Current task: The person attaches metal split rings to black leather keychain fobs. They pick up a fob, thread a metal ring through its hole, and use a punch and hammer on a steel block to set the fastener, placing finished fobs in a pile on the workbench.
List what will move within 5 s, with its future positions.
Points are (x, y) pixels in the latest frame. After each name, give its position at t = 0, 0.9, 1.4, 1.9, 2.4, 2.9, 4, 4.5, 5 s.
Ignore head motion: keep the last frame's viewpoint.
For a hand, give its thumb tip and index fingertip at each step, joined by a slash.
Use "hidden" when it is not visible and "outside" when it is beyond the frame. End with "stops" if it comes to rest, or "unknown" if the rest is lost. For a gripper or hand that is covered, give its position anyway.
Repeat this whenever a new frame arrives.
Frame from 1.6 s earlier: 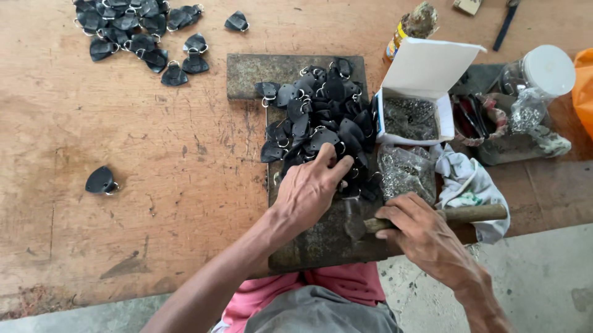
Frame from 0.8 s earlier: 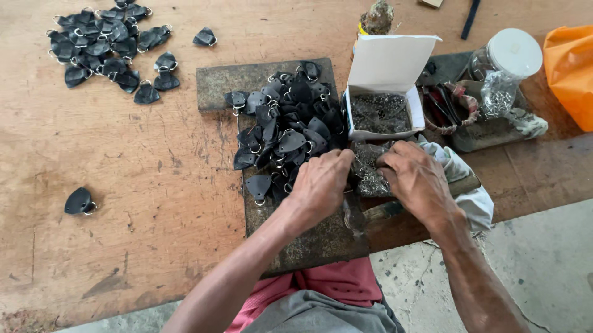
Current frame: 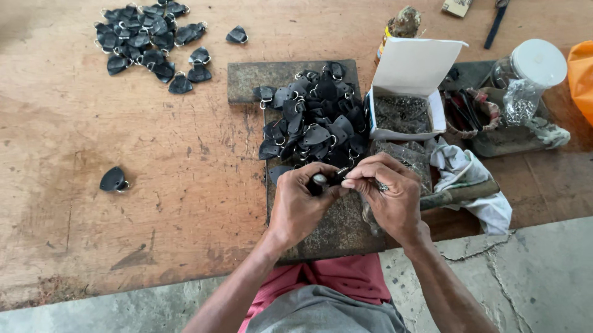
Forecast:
steel punch: (319, 180) (299, 197) (312, 181) (322, 188) (320, 178) (314, 175) (313, 173) (315, 182) (303, 179)
black leather fob with ring: (339, 176) (339, 188) (342, 170) (345, 177) (347, 165) (341, 160) (337, 152) (340, 160) (336, 166)
left hand: (347, 188)/(339, 174) (324, 194)/(323, 183) (337, 174)/(338, 181) (344, 184)/(342, 191) (344, 178)/(341, 179) (337, 173)/(337, 170) (338, 170)/(334, 166) (337, 176)/(334, 167) (332, 176)/(331, 169)
right hand: (346, 178)/(351, 174) (343, 199)/(351, 188) (410, 128)/(406, 122) (401, 135)/(399, 130) (409, 122)/(406, 120) (405, 131)/(403, 121) (346, 165)/(342, 157) (344, 171)/(342, 144) (340, 177)/(331, 160)

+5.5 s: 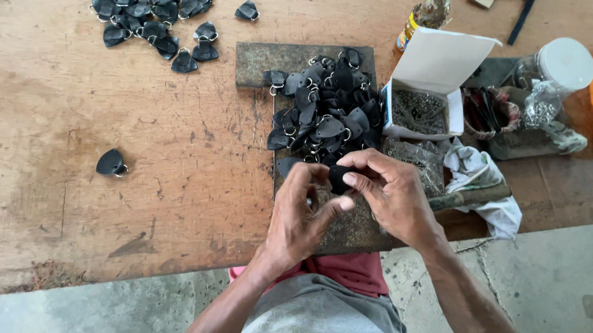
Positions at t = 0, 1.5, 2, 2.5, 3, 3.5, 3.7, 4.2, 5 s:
wooden-handled ball-peen hammer: (442, 202) (442, 202) (442, 202) (442, 202) (442, 202) (435, 202) (434, 197) (462, 252) (406, 239)
steel punch: (310, 201) (319, 203) (324, 210) (321, 209) (324, 213) (331, 217) (335, 228) (345, 230) (344, 228)
black leather fob with ring: (340, 179) (336, 239) (335, 242) (335, 240) (334, 243) (331, 247) hidden hidden hidden
left hand: (347, 205)/(325, 177) (328, 229)/(327, 221) (333, 236)/(330, 228) (334, 234)/(328, 227) (334, 238)/(328, 231) (338, 241)/(323, 235) (337, 250)/(337, 235) stops
right hand: (343, 179)/(338, 166) (332, 260)/(328, 253) (334, 261)/(330, 255) (335, 260)/(330, 253) (332, 263)/(329, 257) (408, 226)/(411, 199) (406, 214)/(404, 191) (443, 275)/(429, 254) (401, 260)/(400, 247)

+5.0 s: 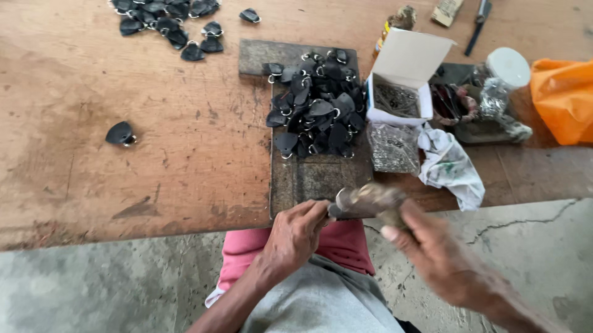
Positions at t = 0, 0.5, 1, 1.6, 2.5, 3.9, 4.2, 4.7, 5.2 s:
wooden-handled ball-peen hammer: (389, 208) (385, 189) (426, 147) (425, 120) (445, 146) stops
steel punch: (334, 211) (303, 193) (297, 189) (176, 157) (315, 214) stops
black leather fob with ring: hidden (322, 209) (318, 193) (199, 154) (160, 146) stops
left hand: (328, 214)/(330, 205) (319, 211)/(308, 195) (320, 196)/(302, 186) (204, 153)/(185, 155) (320, 239)/(303, 187) (319, 204)/(299, 158) (319, 205)/(301, 160) (316, 188)/(301, 145) (308, 184)/(296, 141)
right hand: (385, 225)/(384, 217) (367, 191)/(368, 168) (402, 143)/(408, 119) (409, 117)/(417, 101) (352, 233)/(363, 195) (347, 205)/(350, 179) (348, 209)/(344, 181) (350, 201)/(340, 173) (319, 192)/(318, 170)

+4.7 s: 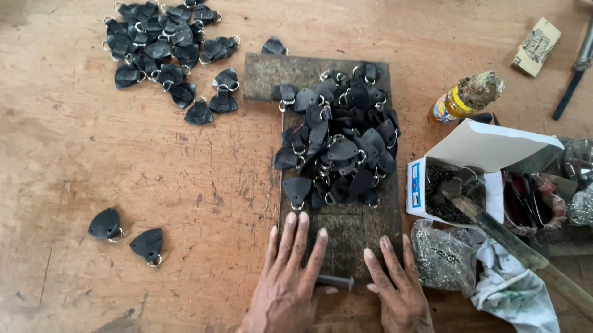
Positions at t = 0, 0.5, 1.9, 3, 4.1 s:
steel punch: (334, 281) (334, 281) (334, 281) (330, 249) (347, 236)
black leather fob with ring: (273, 47) (273, 47) (287, 31) (228, 29) (228, 29)
left hand: (336, 285)/(321, 232) (326, 284)/(317, 231) (275, 32)/(279, 29) (326, 81)/(325, 63) (310, 272)/(286, 216)
right hand: (374, 284)/(367, 254) (338, 291)/(339, 260) (348, 263)/(349, 252) (341, 254)/(347, 250) (356, 240)/(362, 229)

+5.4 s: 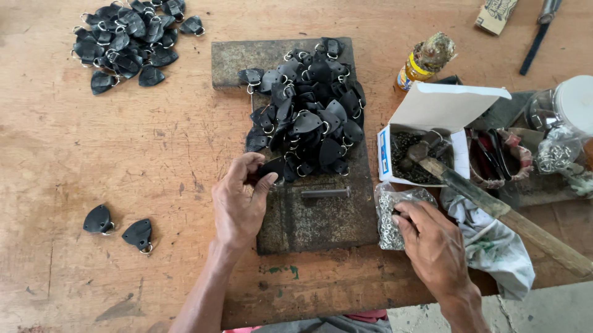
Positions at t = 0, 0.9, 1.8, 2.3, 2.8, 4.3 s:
black leather fob with ring: (271, 169) (319, 214) (375, 243) (405, 235) (366, 218) (340, 206)
left hand: (274, 175)/(263, 159) (324, 219)/(325, 206) (337, 238)/(356, 232) (384, 240)/(398, 222) (353, 227)/(350, 215) (329, 205)/(329, 194)
right hand: (398, 220)/(399, 210) (415, 218)/(417, 213) (375, 231)/(373, 224) (418, 226)/(408, 221) (417, 228)/(408, 218) (339, 199)/(340, 193)

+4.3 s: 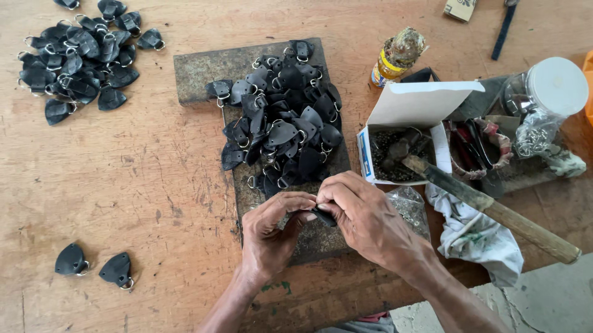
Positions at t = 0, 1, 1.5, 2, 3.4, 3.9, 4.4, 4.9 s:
wooden-handled ball-peen hammer: (477, 199) (477, 199) (477, 199) (477, 199) (449, 180) (422, 139) stops
black leather fob with ring: (323, 216) (392, 218) (391, 223) (389, 228) (331, 208) (334, 204) (324, 188) (323, 187)
white cardboard box of rivets: (405, 150) (405, 150) (394, 166) (399, 170) (396, 167) stops
left hand: (313, 213)/(311, 203) (360, 216)/(380, 201) (368, 224)/(379, 212) (364, 232)/(380, 216) (326, 214)/(325, 203) (326, 214)/(321, 205) (315, 206)/(315, 193) (315, 205)/(317, 195)
right hand: (323, 206)/(323, 200) (512, 217)/(513, 204) unknown

